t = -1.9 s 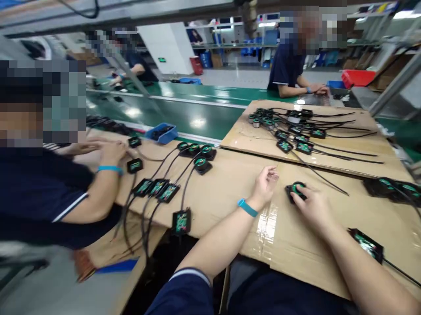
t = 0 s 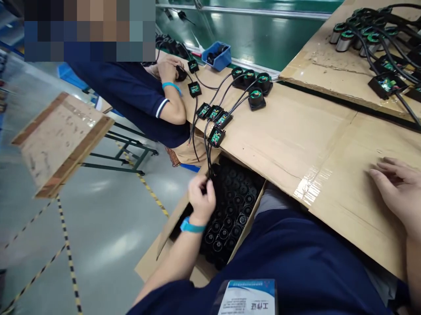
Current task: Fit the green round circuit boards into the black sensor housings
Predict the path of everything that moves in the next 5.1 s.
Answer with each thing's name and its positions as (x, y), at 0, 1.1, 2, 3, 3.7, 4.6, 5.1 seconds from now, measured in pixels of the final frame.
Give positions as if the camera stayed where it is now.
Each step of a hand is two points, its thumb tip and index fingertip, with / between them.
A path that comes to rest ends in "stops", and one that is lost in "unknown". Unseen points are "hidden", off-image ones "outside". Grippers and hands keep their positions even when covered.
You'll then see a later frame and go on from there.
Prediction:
black sensor housing: hidden hidden (242, 176) hidden (337, 132) (346, 145) (352, 144)
black sensor housing: hidden hidden (237, 156) (321, 114) stops
black sensor housing: hidden hidden (223, 140) (282, 112) stops
green round circuit board with cable and module: hidden hidden hidden (380, 34) (367, 52) (368, 162) (368, 164)
left hand: (218, 184)/(212, 175) (244, 196)/(239, 191) (236, 164)/(234, 151) (340, 141)/(341, 137) (353, 141)/(349, 116) (349, 157)/(357, 133) (355, 154)/(359, 138)
right hand: (370, 169)/(373, 167) (370, 170)/(369, 167) (370, 172)/(363, 168) (356, 67)/(366, 49) (357, 70)/(362, 46) (359, 168)/(365, 158) (360, 167)/(370, 154)

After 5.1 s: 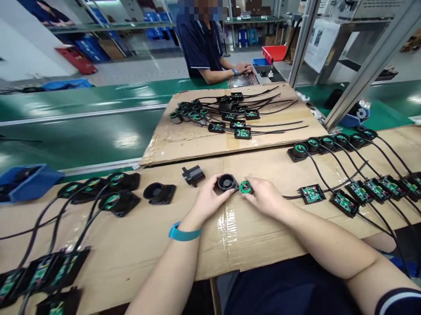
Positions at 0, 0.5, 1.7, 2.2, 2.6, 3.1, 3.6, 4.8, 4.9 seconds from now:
black sensor housing: (226, 184) (226, 187) (244, 185) (244, 182) (246, 179) (249, 179) (266, 160) stops
green round circuit board with cable and module: (246, 187) (234, 184) (245, 184) (244, 181) (246, 178) (253, 177) (270, 157) stops
left hand: (233, 190)/(228, 177) (239, 189)/(236, 175) (233, 200)/(225, 172) (219, 189)/(220, 174) unknown
right hand: (244, 193)/(242, 181) (236, 190)/(236, 174) (236, 193)/(237, 181) (236, 189)/(240, 182) (235, 188)/(241, 178) (303, 207)/(298, 193) (294, 221)/(294, 197) (308, 212)/(310, 200) (298, 225)/(297, 213)

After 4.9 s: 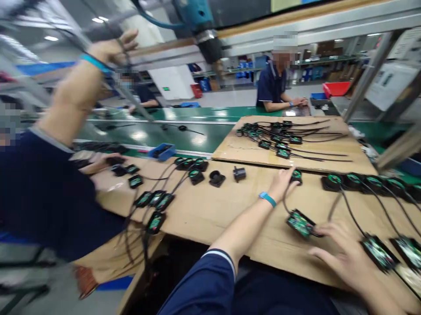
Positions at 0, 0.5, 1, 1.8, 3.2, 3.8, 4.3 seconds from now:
black sensor housing: (296, 177) (297, 182) (317, 181) (340, 182) hidden (337, 179) (337, 179)
black sensor housing: (239, 173) (239, 173) (239, 173) (239, 173) (254, 180) (256, 179) (258, 182)
green round circuit board with cable and module: (297, 175) (303, 180) (322, 181) (348, 181) hidden (341, 177) (341, 177)
green round circuit board with cable and module: hidden hidden hidden hidden (236, 130) (234, 139) (277, 202)
left hand: (298, 182)/(295, 167) (299, 187)/(298, 177) (320, 188)/(317, 180) (342, 189)/(342, 180) (259, 185)/(258, 176) (261, 185)/(257, 176) (263, 187)/(259, 173)
right hand: (310, 244)/(313, 234) (311, 314)/(301, 294) (342, 266)/(358, 246) (391, 267)/(402, 257) (235, 134)/(236, 124) (231, 147)/(232, 137) (272, 210)/(275, 201)

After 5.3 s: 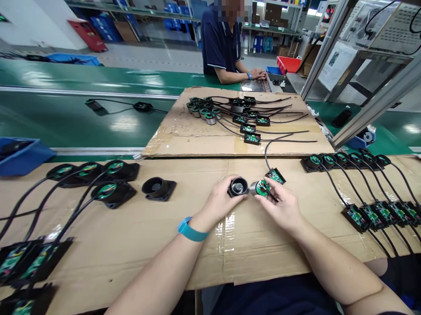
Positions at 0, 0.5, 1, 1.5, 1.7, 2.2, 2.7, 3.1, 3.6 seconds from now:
black sensor housing: (238, 187) (245, 195) (246, 195) (253, 184) (245, 192) (242, 189) (228, 185) (220, 176) (217, 173)
green round circuit board with cable and module: (262, 187) (248, 194) (247, 193) (256, 182) (248, 190) (243, 187) (227, 184) (224, 173) (216, 171)
left hand: (246, 195)/(240, 179) (248, 199)/(249, 187) (255, 222)/(248, 183) (231, 197)/(234, 174) (250, 210)/(242, 176) (244, 194)/(245, 178) (237, 189)/(230, 175) (226, 181)/(226, 174) (223, 178)/(215, 166)
right hand: (257, 197)/(261, 180) (244, 202)/(248, 186) (245, 202)/(243, 190) (251, 191)/(252, 180) (247, 196)/(247, 184) (256, 203)/(260, 209) (233, 209)/(235, 209) (258, 197)/(260, 184) (257, 224)/(256, 213)

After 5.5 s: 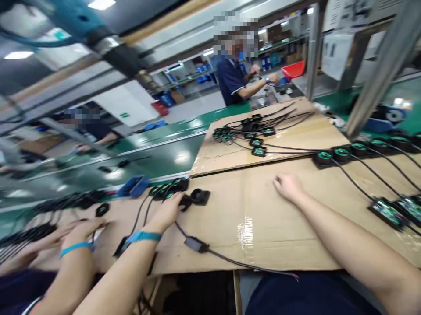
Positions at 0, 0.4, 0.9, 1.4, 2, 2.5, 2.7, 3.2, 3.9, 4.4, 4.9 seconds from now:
black sensor housing: (200, 197) (202, 195) (243, 191) (243, 191) (243, 191) (250, 186) (249, 185) (256, 192) (254, 190) (259, 194) (260, 189)
green round circuit board with cable and module: hidden hidden hidden hidden (252, 203) (253, 215) (254, 209) (256, 188) (254, 188) (259, 193) (262, 188)
left hand: (179, 208)/(183, 196) (203, 201)/(204, 186) (250, 211)/(237, 189) (179, 257)/(184, 249) (216, 224)/(211, 204) (256, 191)/(250, 180) (254, 189)/(249, 178) (260, 196)/(258, 183) (261, 194)/(254, 182) (263, 199)/(259, 185) (242, 190)/(243, 177)
right hand: (274, 180)/(274, 183) (274, 178)/(275, 180) (235, 150)/(241, 143) unknown

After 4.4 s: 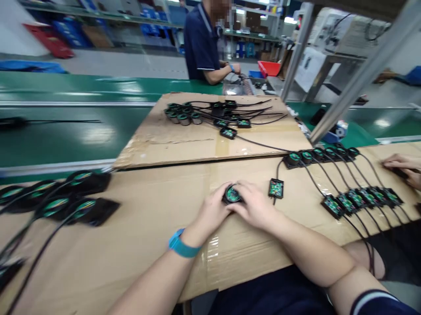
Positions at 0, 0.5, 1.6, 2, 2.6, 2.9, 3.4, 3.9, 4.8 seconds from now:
black sensor housing: (232, 195) (234, 190) (224, 199) (223, 199) (224, 199) (224, 200) (221, 199) (198, 187) (185, 171)
green round circuit board with cable and module: (232, 194) (237, 189) (225, 198) (224, 198) (224, 198) (224, 198) (222, 198) (201, 185) (182, 171)
left hand: (235, 202)/(232, 184) (212, 192)/(212, 175) (235, 205)/(231, 188) (232, 204)/(229, 188) (232, 204)/(229, 188) (232, 204)/(229, 188) (231, 203)/(227, 188) (211, 188)/(198, 177) (195, 173)/(176, 163)
right hand: (228, 207)/(231, 189) (230, 202)/(233, 187) (234, 215)/(224, 196) (229, 212)/(233, 206) (230, 217)/(235, 209) (231, 217)/(235, 208) (229, 218)/(236, 208) (237, 198)/(246, 187) (225, 264)/(217, 245)

